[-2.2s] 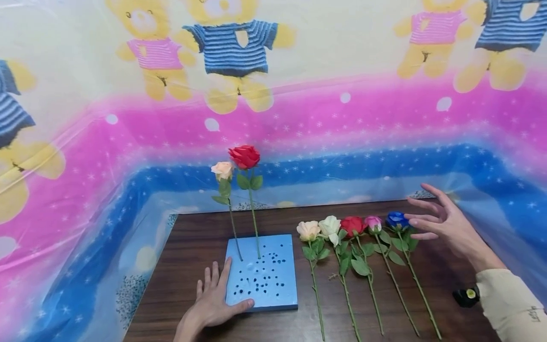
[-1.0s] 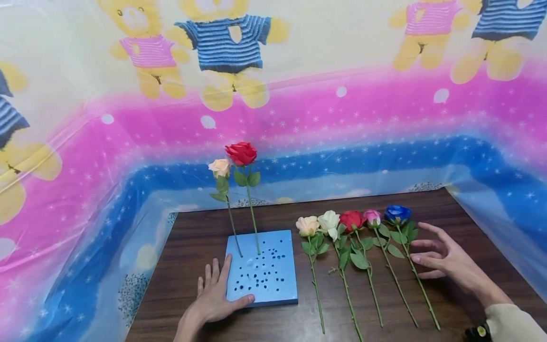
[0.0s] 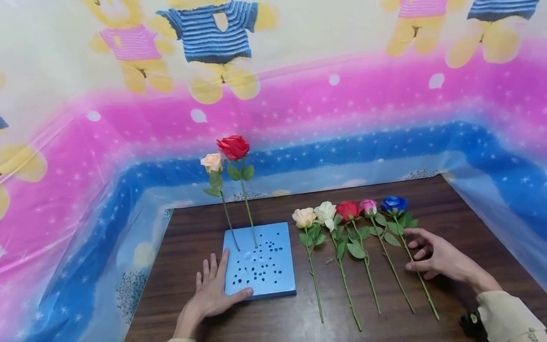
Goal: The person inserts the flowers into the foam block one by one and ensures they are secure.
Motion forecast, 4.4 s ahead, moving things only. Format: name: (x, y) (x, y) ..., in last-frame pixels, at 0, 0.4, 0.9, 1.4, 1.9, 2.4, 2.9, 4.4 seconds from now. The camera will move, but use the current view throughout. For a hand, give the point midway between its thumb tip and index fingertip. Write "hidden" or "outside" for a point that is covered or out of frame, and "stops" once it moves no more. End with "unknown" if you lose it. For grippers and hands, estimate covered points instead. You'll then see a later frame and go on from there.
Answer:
blue rose: (408, 250) (408, 250) (410, 250) (412, 250) (410, 251) (408, 251) (417, 249) (407, 194)
right hand: (393, 243) (392, 245) (395, 243) (398, 241) (399, 238) (394, 241) (401, 236) (392, 200)

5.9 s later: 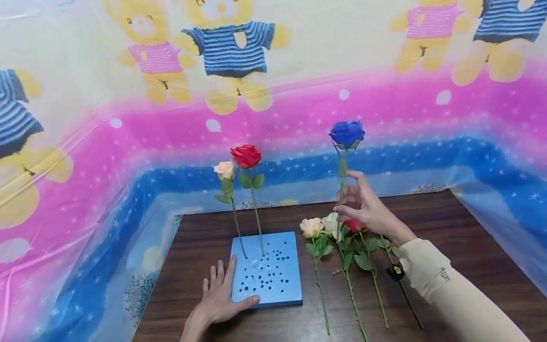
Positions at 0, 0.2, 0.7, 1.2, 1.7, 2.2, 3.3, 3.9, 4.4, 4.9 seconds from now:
blue rose: (342, 183) (331, 186) (313, 187) (297, 188) (286, 191) (281, 192) (278, 194) stops
right hand: (330, 190) (321, 191) (304, 194) (289, 197) (278, 200) (273, 201) (272, 206) (271, 208) (272, 208) (277, 206)

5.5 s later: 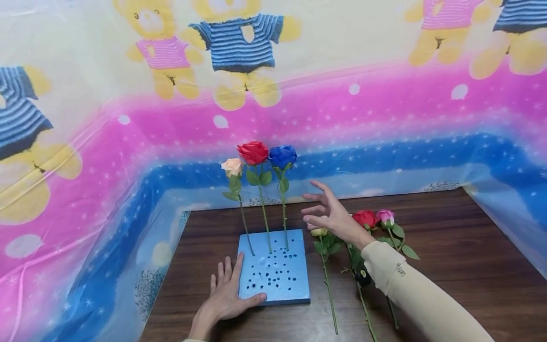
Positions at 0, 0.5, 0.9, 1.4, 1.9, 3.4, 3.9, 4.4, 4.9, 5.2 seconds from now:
right hand: (302, 197) (328, 190) (349, 186) (370, 183) (391, 178) (396, 216) (396, 232) (395, 238) (394, 241) (390, 242)

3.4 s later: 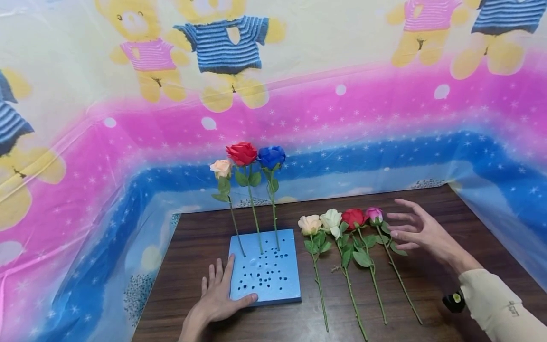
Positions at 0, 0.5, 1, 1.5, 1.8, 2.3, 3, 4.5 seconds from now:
pink rose: (391, 259) (391, 259) (391, 259) (391, 259) (391, 258) (391, 258) (394, 255) (399, 237)
right hand: (384, 214) (384, 229) (383, 235) (382, 238) (378, 240) (376, 243) (379, 239) (386, 222)

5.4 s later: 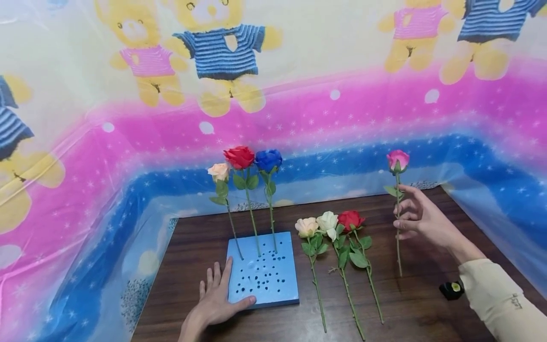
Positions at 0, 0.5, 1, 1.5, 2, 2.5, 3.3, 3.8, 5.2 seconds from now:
pink rose: (398, 209) (396, 196) (390, 191) (375, 191) (354, 192) (331, 193) (297, 196) (276, 200) (228, 218)
right hand: (383, 203) (383, 193) (377, 191) (362, 191) (342, 192) (319, 193) (287, 197) (268, 203) (223, 223)

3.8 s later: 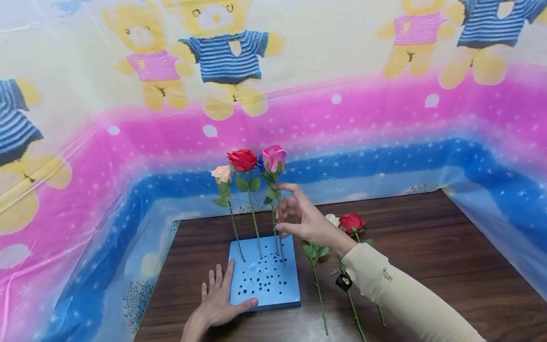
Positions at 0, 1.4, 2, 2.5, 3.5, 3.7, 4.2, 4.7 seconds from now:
pink rose: (279, 201) (231, 219) (231, 225) (233, 226) (234, 226) (236, 225) (242, 224) (242, 224)
right hand: (270, 204) (226, 225) (225, 228) (228, 228) (229, 228) (231, 227) (237, 224) (248, 221)

